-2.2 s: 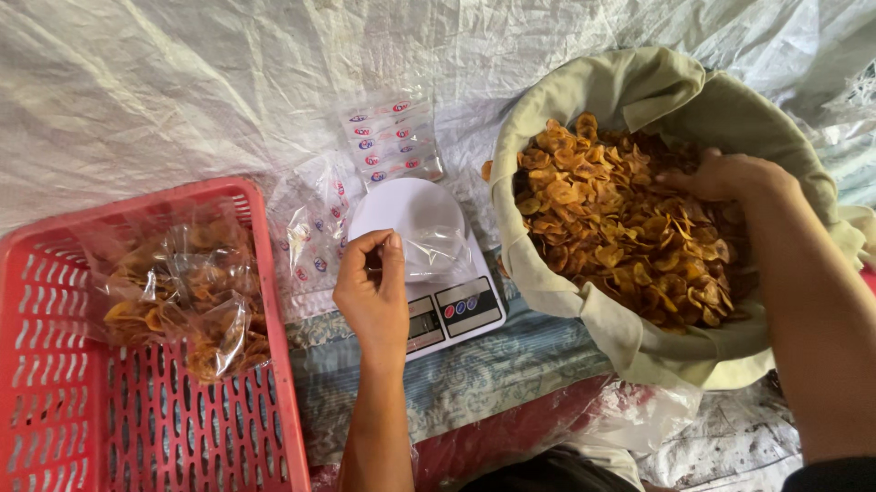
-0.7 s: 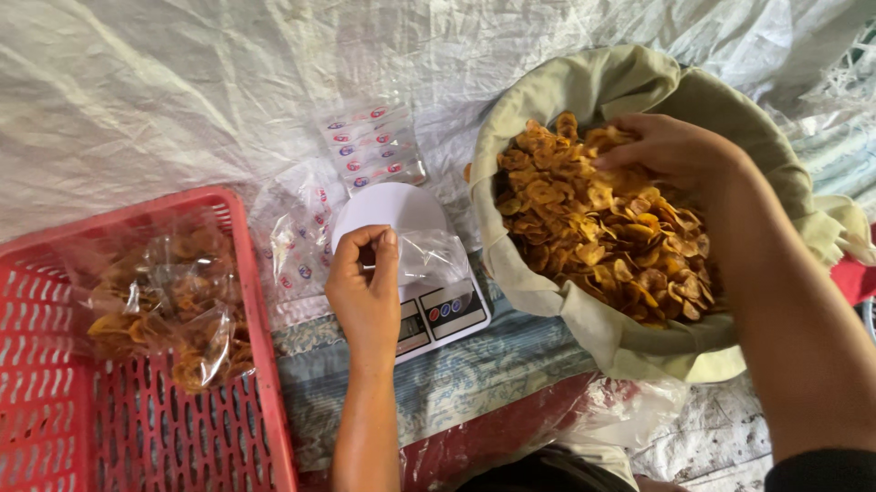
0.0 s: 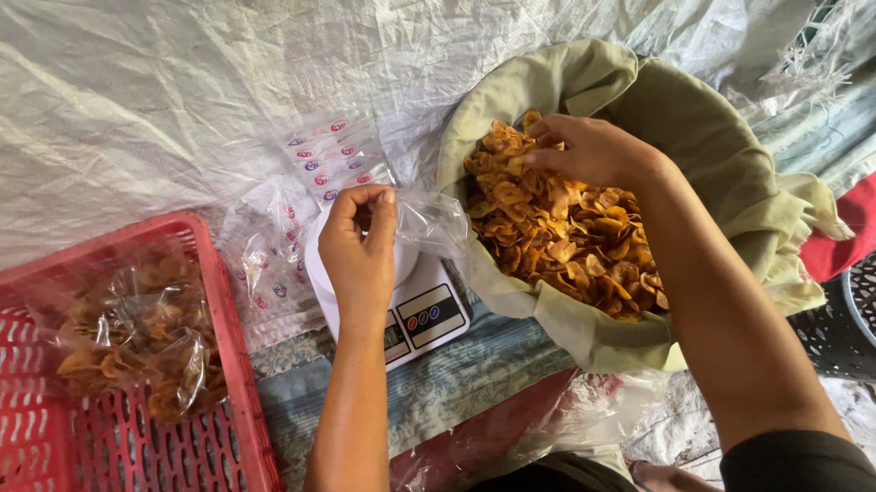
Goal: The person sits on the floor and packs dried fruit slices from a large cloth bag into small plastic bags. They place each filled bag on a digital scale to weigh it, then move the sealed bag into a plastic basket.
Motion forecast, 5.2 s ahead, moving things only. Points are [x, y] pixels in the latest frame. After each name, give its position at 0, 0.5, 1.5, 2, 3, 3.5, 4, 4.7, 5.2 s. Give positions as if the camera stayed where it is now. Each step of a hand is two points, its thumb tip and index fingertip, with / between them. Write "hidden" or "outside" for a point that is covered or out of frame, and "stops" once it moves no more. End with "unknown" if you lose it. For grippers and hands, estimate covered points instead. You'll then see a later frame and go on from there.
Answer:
small clear plastic bag: [430, 223] [420, 229] [406, 215] [393, 222] stops
beige plastic basket: hidden hidden hidden hidden outside outside [152, 365] [53, 447] [91, 450]
red plastic basket with filled bags: [116, 376] [116, 376] [116, 376] [116, 376] outside hidden hidden hidden hidden
left hand: [388, 196]/[388, 198] [381, 207]/[377, 210] [189, 350]/[236, 325] [195, 352]/[228, 338] [143, 472]/[160, 449] outside outside [99, 482]/[11, 452] [240, 346]/[214, 302]
right hand: [528, 159]/[534, 132] [454, 183]/[450, 157] [376, 249]/[333, 204] [317, 300]/[258, 282] [184, 210]/[171, 144] [382, 145]/[357, 90] [416, 190]/[396, 151] [244, 293]/[232, 256] [203, 233]/[209, 223]

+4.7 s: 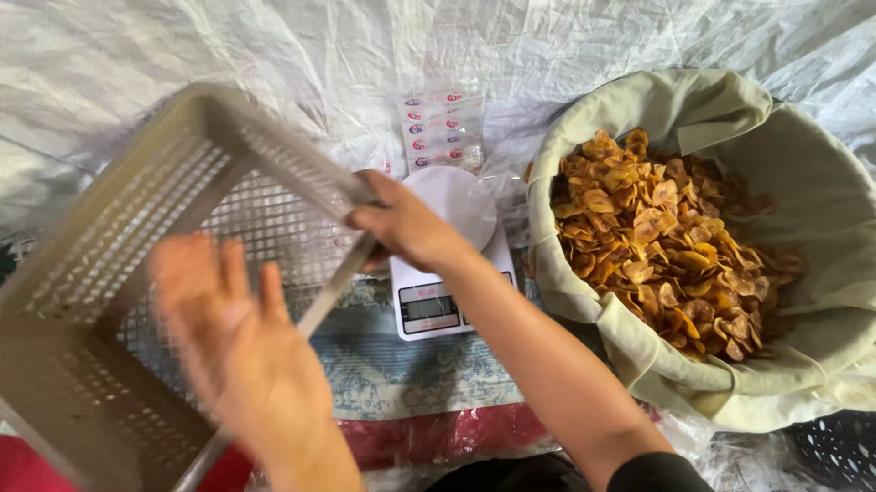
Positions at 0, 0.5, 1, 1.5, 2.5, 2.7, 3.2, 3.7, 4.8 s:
small clear plastic bag: [495, 198] [495, 198] [495, 198] [495, 198] [469, 157] [456, 167] [473, 214] [473, 209] [463, 197]
beige plastic basket: [185, 287] [198, 304] [200, 286] [200, 283] [235, 272] stops
left hand: [232, 321]/[167, 274] [328, 263]/[318, 216] [314, 225]/[302, 181] [335, 228]/[329, 190] [475, 206]/[419, 138] [472, 192]/[449, 149] [480, 211]/[463, 191] [442, 187]/[444, 191] [433, 188]/[439, 190]
right hand: [352, 215]/[345, 180] [323, 154]/[327, 147] [341, 214]/[320, 194] [376, 203]/[362, 172] [521, 128]/[514, 120] [504, 156]/[490, 149] [498, 204]/[488, 190] [513, 212]/[501, 186] [481, 232]/[487, 224]

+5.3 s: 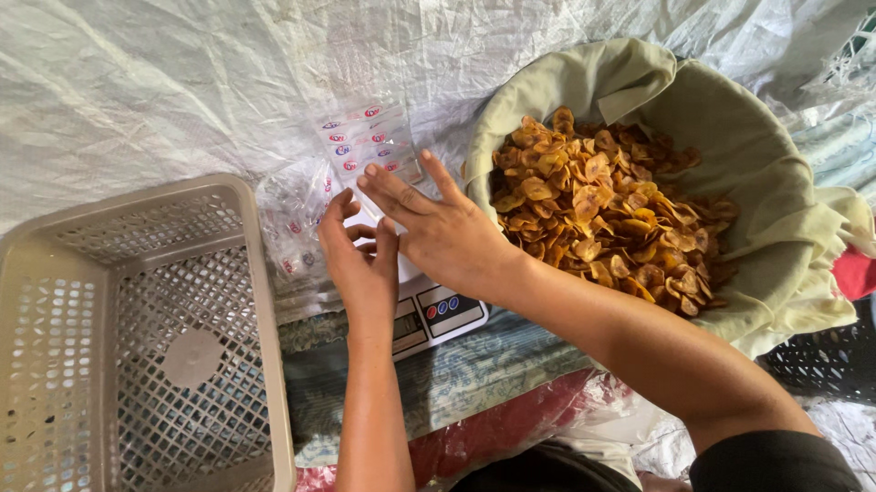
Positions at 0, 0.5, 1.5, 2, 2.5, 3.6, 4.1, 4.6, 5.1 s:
small clear plastic bag: [383, 212] [392, 205] [408, 203] [438, 203] [430, 191] [456, 214] [448, 215] stops
dried fruit slice: hidden hidden hidden [446, 181] [442, 212] hidden hidden hidden hidden
dried fruit slice: hidden hidden hidden hidden hidden [459, 182] [441, 193] [443, 209] [443, 207]
left hand: [387, 223]/[349, 193] [368, 218]/[364, 208] [387, 177]/[377, 179] [418, 174]/[413, 176] [408, 172]/[406, 178] [439, 187]/[432, 191] [428, 184]/[422, 185] stops
right hand: [410, 245]/[398, 223] [424, 230]/[428, 221] [586, 140]/[587, 133] [459, 181]/[458, 172] [611, 178]/[614, 165] [468, 169]/[468, 151] [448, 177]/[439, 164] [448, 193]/[437, 164] [449, 193]/[438, 169]

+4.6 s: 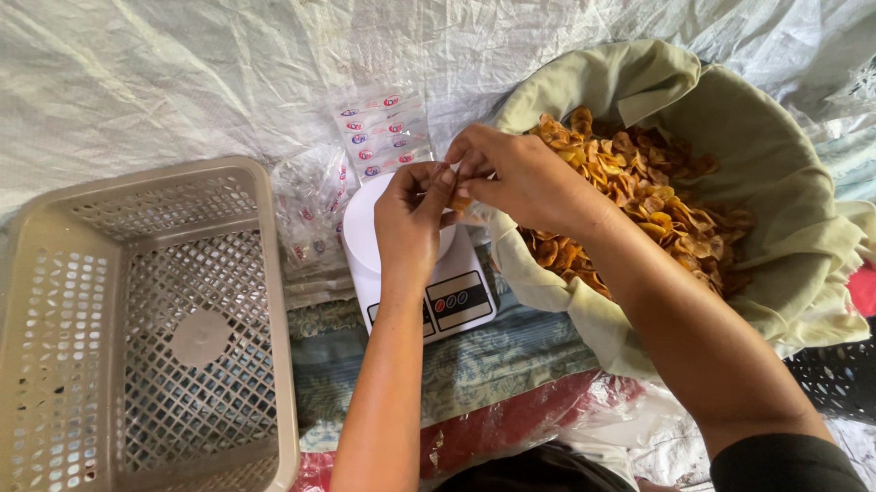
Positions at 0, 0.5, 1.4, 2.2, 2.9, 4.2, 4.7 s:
small clear plastic bag: [461, 205] [462, 205] [445, 194] [434, 187] [433, 207] [454, 208] [441, 207]
dried fruit slice: [460, 202] [459, 200] [443, 194] [424, 187] hidden hidden hidden
left hand: [445, 172]/[447, 173] [443, 171]/[446, 175] [433, 174]/[429, 169] [407, 183]/[402, 163] [410, 173]/[404, 176] [425, 178]/[421, 194] [409, 181]/[408, 187]
right hand: [465, 186]/[456, 156] [466, 186]/[457, 162] [483, 166]/[470, 155] [477, 177]/[473, 168] [620, 134]/[618, 122] [462, 223]/[453, 208] [487, 179]/[480, 162]

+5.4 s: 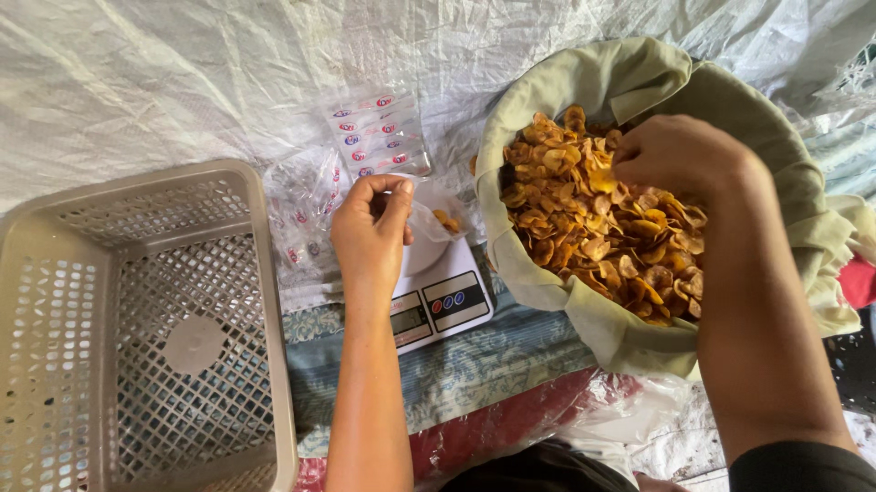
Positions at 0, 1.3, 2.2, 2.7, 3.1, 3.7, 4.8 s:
small clear plastic bag: [435, 215] [424, 210] [437, 211] [427, 206] [421, 202] [425, 205] [427, 210]
dried fruit slice: hidden hidden [488, 182] [428, 199] hidden hidden hidden
right hand: [612, 174]/[616, 169] [606, 179]/[605, 154] [500, 175]/[490, 172] [441, 199]/[437, 192] [429, 200]/[430, 192] [442, 196]/[418, 184] [595, 179]/[600, 159]

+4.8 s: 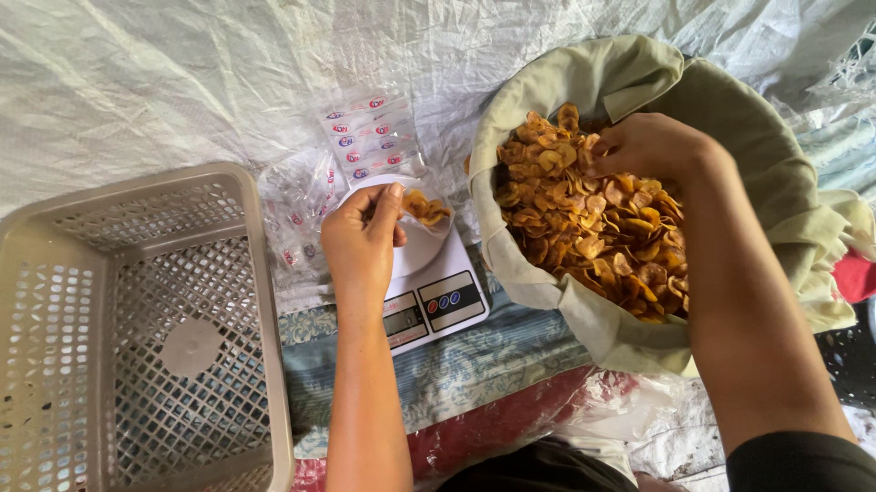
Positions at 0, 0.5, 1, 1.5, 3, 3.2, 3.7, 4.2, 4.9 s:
small clear plastic bag: [423, 209] [417, 210] [413, 213] [410, 209] [417, 215] [417, 214] [417, 215] [419, 216] [397, 217]
dried fruit slice: hidden [615, 126] [410, 209] hidden hidden hidden hidden hidden hidden
dried fruit slice: hidden hidden hidden hidden hidden hidden hidden [454, 177] [389, 209]
left hand: [396, 188]/[401, 195] [391, 189]/[397, 198] [391, 190]/[396, 189] [378, 191]/[387, 189] [386, 192]/[396, 186] [386, 192]/[396, 186] [385, 193]/[396, 186] [391, 195]/[397, 193] [368, 196]/[376, 190]
right hand: [591, 175]/[596, 155] [612, 143]/[608, 109] [421, 240]/[411, 214] [402, 189]/[400, 175] [632, 162]/[626, 138] [615, 191]/[607, 160] [608, 193]/[609, 177] [481, 185]/[480, 170] [403, 216]/[409, 212]

